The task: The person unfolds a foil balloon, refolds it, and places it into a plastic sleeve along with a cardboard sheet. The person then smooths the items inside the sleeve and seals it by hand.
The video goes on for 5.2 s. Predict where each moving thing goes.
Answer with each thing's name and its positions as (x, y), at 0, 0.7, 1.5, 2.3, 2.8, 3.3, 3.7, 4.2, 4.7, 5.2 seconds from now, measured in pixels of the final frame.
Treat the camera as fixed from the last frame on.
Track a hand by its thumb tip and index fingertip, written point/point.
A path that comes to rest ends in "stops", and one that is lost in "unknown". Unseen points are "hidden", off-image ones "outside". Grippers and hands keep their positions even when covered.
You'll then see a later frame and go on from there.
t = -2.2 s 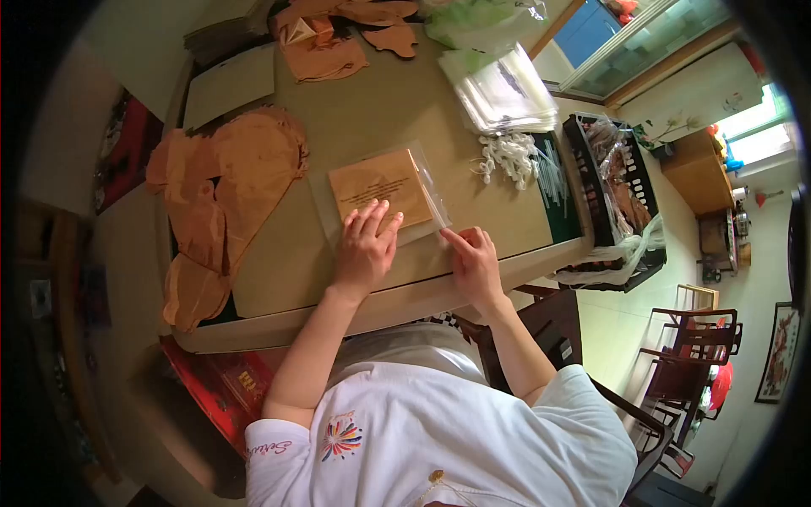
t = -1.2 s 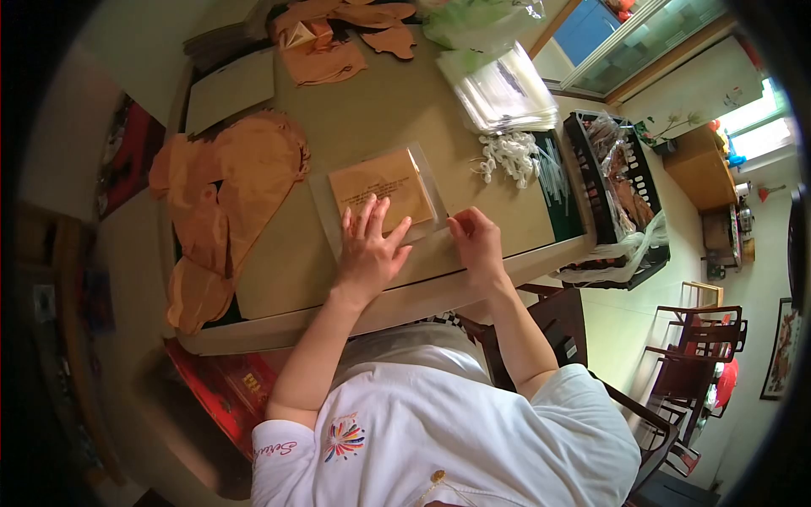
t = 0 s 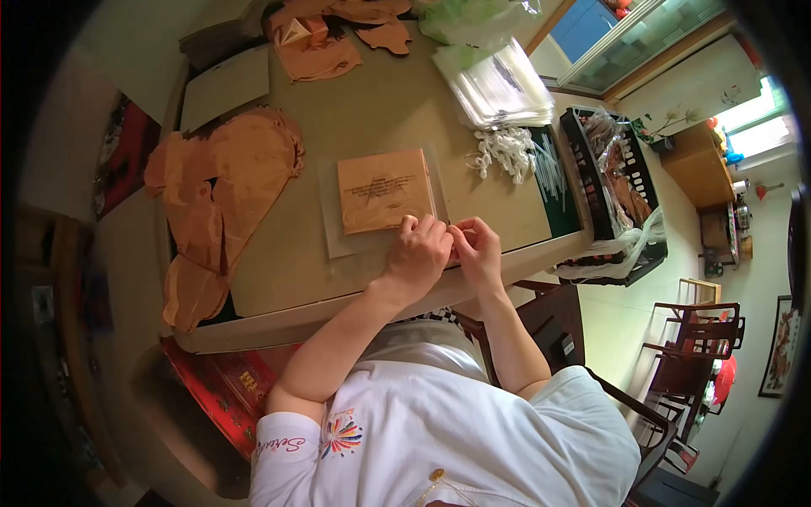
clear plastic sleeve with folded balloon: (384, 194) (378, 196) (376, 196) (373, 202) (373, 202) (378, 205) stops
left hand: (445, 251)/(441, 244) (443, 253)/(438, 244) (437, 253)/(434, 248) (86, 262)/(87, 245) (135, 210)/(134, 207) (137, 179)/(139, 187) (148, 221)/(147, 227) (141, 180)/(144, 185) (139, 170)/(146, 172) (159, 222)/(160, 224)
right hand: (451, 227)/(451, 231) (446, 230)/(447, 236) (444, 231)/(444, 235) (445, 229)/(446, 234) (447, 247)/(439, 231) stops

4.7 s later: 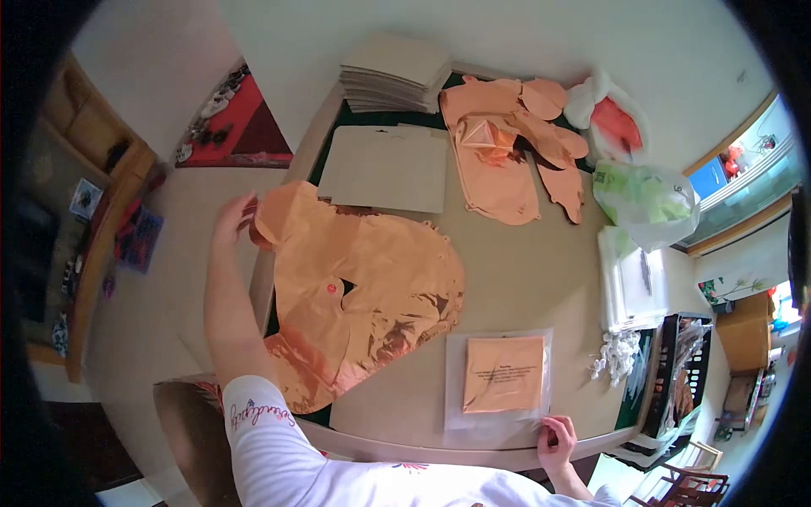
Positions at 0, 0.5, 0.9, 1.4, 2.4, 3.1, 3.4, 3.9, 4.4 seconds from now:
clear plastic sleeve with folded balloon: (502, 376) (502, 376) (498, 373) (500, 389) (491, 373) (489, 424) (476, 444) (205, 450) (217, 390)
left hand: (249, 195)/(256, 199) (250, 254)/(250, 253) (264, 284)/(266, 282) (453, 430)/(450, 429) (435, 419)/(442, 417) (455, 475)/(459, 470) (423, 471)/(439, 456) (177, 446)/(185, 454) (215, 405)/(218, 405)
right hand: (548, 426)/(545, 421) (546, 430)/(544, 421) (547, 428)/(546, 416) (538, 418)/(541, 413) (557, 388)/(560, 375) (548, 431)/(548, 429) (538, 428)/(541, 420) (541, 408)/(537, 404) (533, 402)/(531, 397)

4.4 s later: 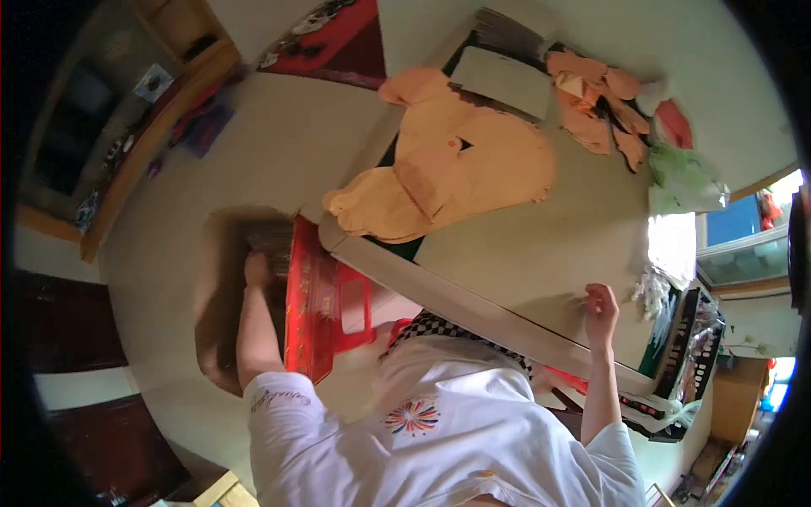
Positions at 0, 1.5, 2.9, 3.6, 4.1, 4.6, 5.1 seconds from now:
rose gold number-four foil balloon: (482, 165) (511, 218) (531, 289) stops
rose gold shaped foil balloon: (629, 131) hidden (629, 112) (621, 143) (633, 124) (669, 118) (600, 231)
left hand: (262, 260)/(263, 263) (455, 185)/(450, 184) (596, 151)/(598, 134) (596, 151)/(598, 135) (620, 160)/(622, 142) (621, 158)/(625, 141) (544, 260)/(550, 242)
right hand: (589, 295)/(588, 288) (589, 285)/(589, 274) (626, 113)/(627, 109) (619, 123)/(622, 127) (656, 101)/(656, 107) (684, 108)/(682, 109) (588, 262)/(592, 257)

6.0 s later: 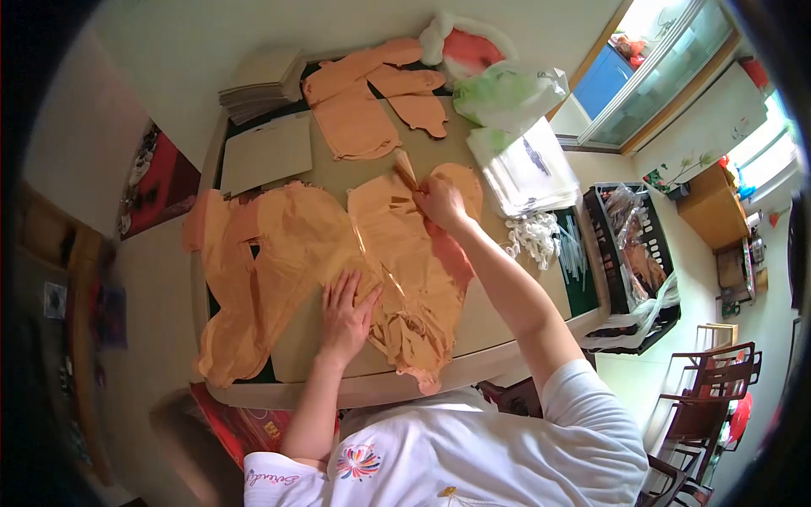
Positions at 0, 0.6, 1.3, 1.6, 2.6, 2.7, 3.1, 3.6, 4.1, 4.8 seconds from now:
left hand: (368, 306)/(379, 285) (367, 300)/(364, 270) (392, 326)/(392, 284) (392, 325)/(390, 283) (401, 295)/(406, 260) (402, 294)/(405, 259) (357, 177)/(359, 160) (354, 154)/(352, 154) (347, 137)/(343, 131) (350, 136)/(348, 140)
right hand: (416, 191)/(424, 184) (407, 255)/(398, 226) (411, 271)/(402, 241) (442, 245)/(450, 210) (420, 238)/(414, 211) (419, 231)/(414, 205) (393, 163)/(384, 142) (371, 153)/(360, 142) (363, 133)/(365, 134) (363, 131)/(361, 129)

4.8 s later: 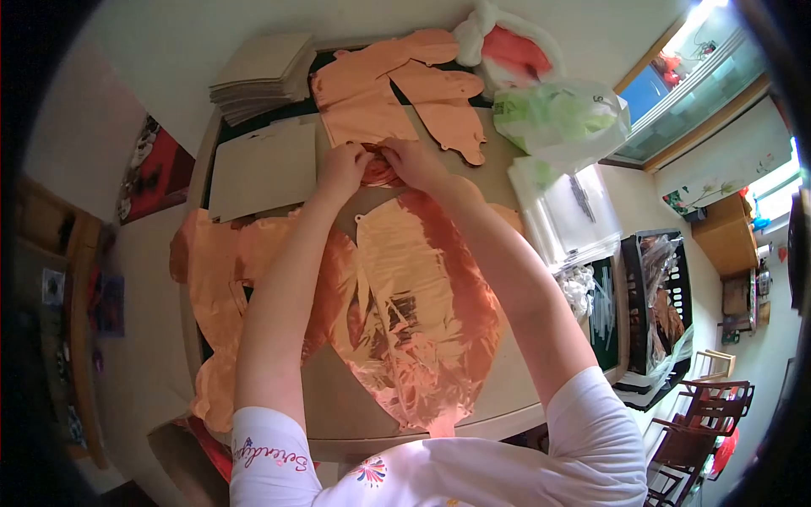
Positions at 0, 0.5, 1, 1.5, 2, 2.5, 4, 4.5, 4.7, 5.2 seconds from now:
rose gold foil balloon with wide base: (365, 117) (378, 108) (411, 31) (563, 141) (529, 314) (447, 304) (449, 325) (442, 315) (439, 309) (434, 323)
left hand: (367, 155)/(364, 158) (365, 161)/(368, 134) (373, 139)/(370, 119) (457, 105)/(455, 99) (616, 388)/(572, 296) (435, 446)/(455, 427) (408, 377)/(415, 368) (410, 379)/(416, 373) (407, 380)/(416, 372) (377, 375)/(384, 355)
right hand: (384, 151)/(381, 146) (402, 106)/(404, 101) outside unknown

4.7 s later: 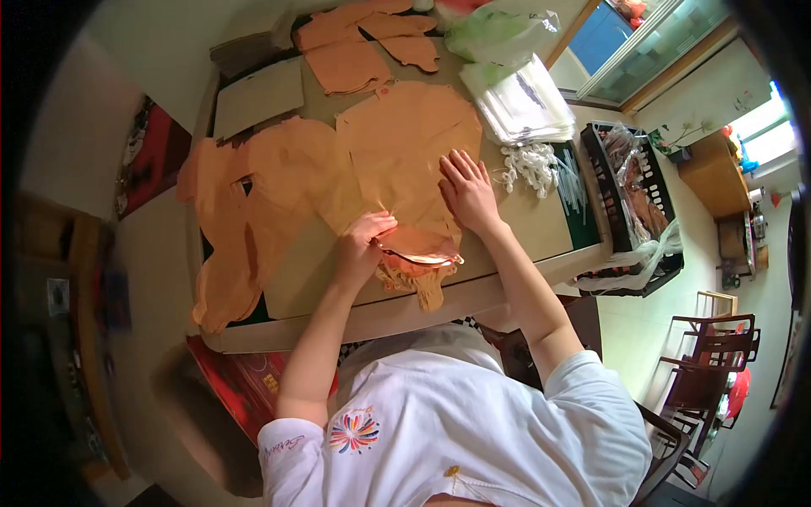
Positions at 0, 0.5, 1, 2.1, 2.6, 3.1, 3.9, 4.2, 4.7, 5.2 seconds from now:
rose gold foil balloon with wide base: (408, 169) (406, 182) (407, 174) (410, 173) (408, 170) (409, 165) (410, 146) (405, 136) (400, 140) (391, 144)
left hand: (386, 234)/(392, 222) (359, 232)/(362, 208) (419, 226)/(419, 196) (418, 216)/(420, 191) (418, 217)/(418, 192) (410, 209)/(410, 193) (412, 171)/(410, 150) stops
right hand: (444, 183)/(445, 160) (445, 182)/(446, 160) (447, 182)/(448, 160) (449, 182)/(450, 161) (451, 160)/(450, 157) (426, 198)/(422, 175) (421, 129)/(416, 133) (407, 117)/(417, 116) (430, 103)/(443, 99) (409, 141)/(406, 106)

